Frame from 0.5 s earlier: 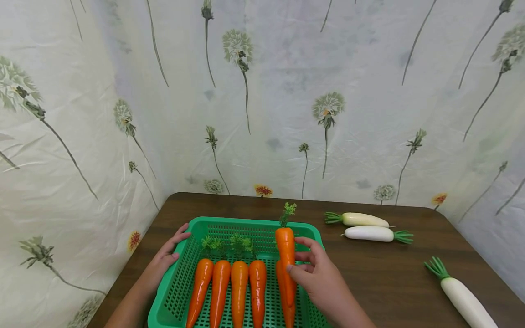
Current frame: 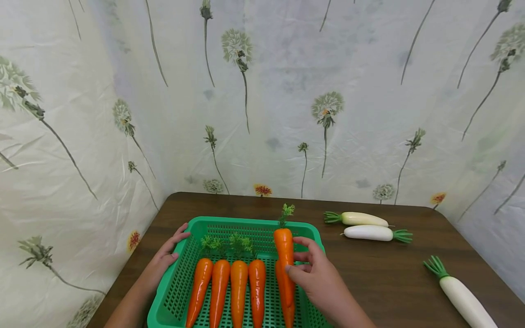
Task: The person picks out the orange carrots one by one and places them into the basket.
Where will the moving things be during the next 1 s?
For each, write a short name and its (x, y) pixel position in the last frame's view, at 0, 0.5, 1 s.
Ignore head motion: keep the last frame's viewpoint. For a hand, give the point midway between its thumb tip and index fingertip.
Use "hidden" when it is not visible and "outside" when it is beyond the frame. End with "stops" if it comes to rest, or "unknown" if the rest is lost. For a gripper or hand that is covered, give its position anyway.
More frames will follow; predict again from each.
orange carrot with green leaves: (285, 259) (284, 260) (277, 288)

